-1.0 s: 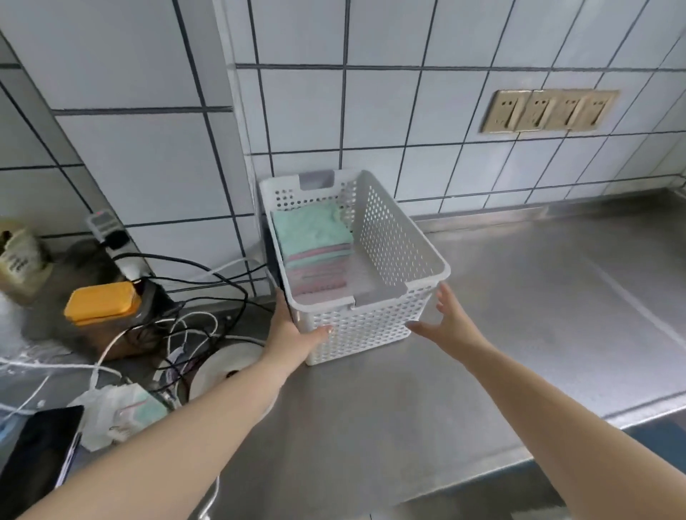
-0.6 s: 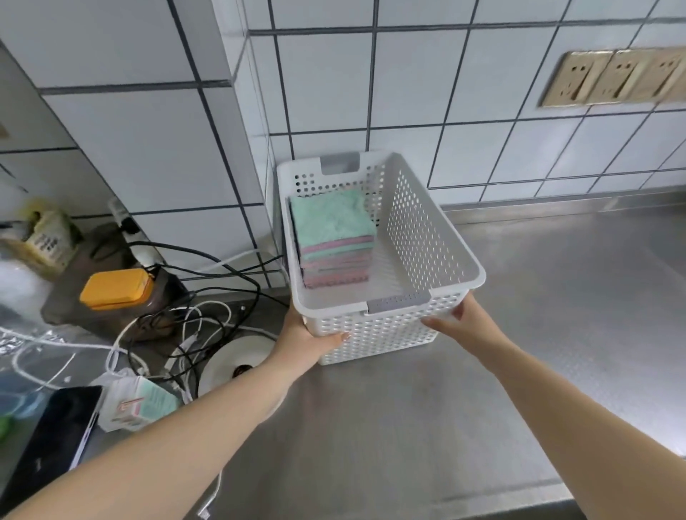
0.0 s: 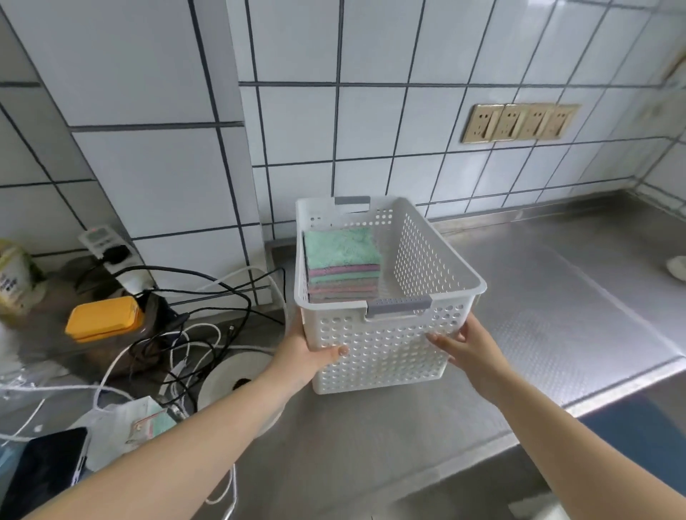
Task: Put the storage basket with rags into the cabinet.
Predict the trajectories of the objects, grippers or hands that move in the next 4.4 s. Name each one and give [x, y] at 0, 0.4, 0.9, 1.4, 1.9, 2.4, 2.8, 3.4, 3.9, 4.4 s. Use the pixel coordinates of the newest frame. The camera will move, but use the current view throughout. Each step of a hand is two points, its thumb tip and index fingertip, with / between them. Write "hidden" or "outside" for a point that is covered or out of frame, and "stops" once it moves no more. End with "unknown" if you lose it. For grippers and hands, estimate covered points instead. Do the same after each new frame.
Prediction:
white perforated storage basket with rags: [381, 295] [450, 404] hidden hidden hidden hidden hidden hidden hidden hidden
left hand: [349, 349]/[323, 307] [375, 434]/[373, 350] unknown
right hand: [426, 336]/[432, 309] [528, 490]/[561, 448] unknown

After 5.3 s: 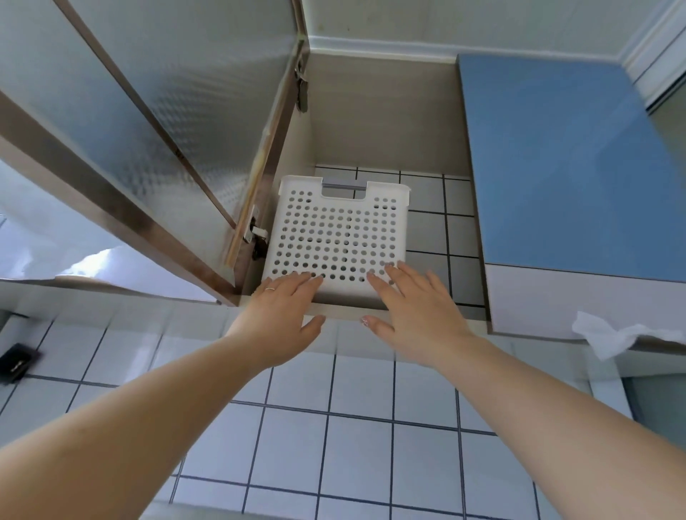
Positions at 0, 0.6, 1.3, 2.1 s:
white perforated storage basket with rags: [339, 238] [376, 223] [376, 223] hidden
blue cabinet door with frosted inner side: [155, 123] [155, 123] [249, 79] [361, 172]
left hand: [323, 310]/[320, 269] [187, 300]/[130, 290] [247, 272]/[195, 260] [355, 349]/[364, 282]
right hand: [362, 313]/[369, 267] [369, 334]/[353, 258] [408, 326]/[376, 261] [474, 357]/[461, 296]

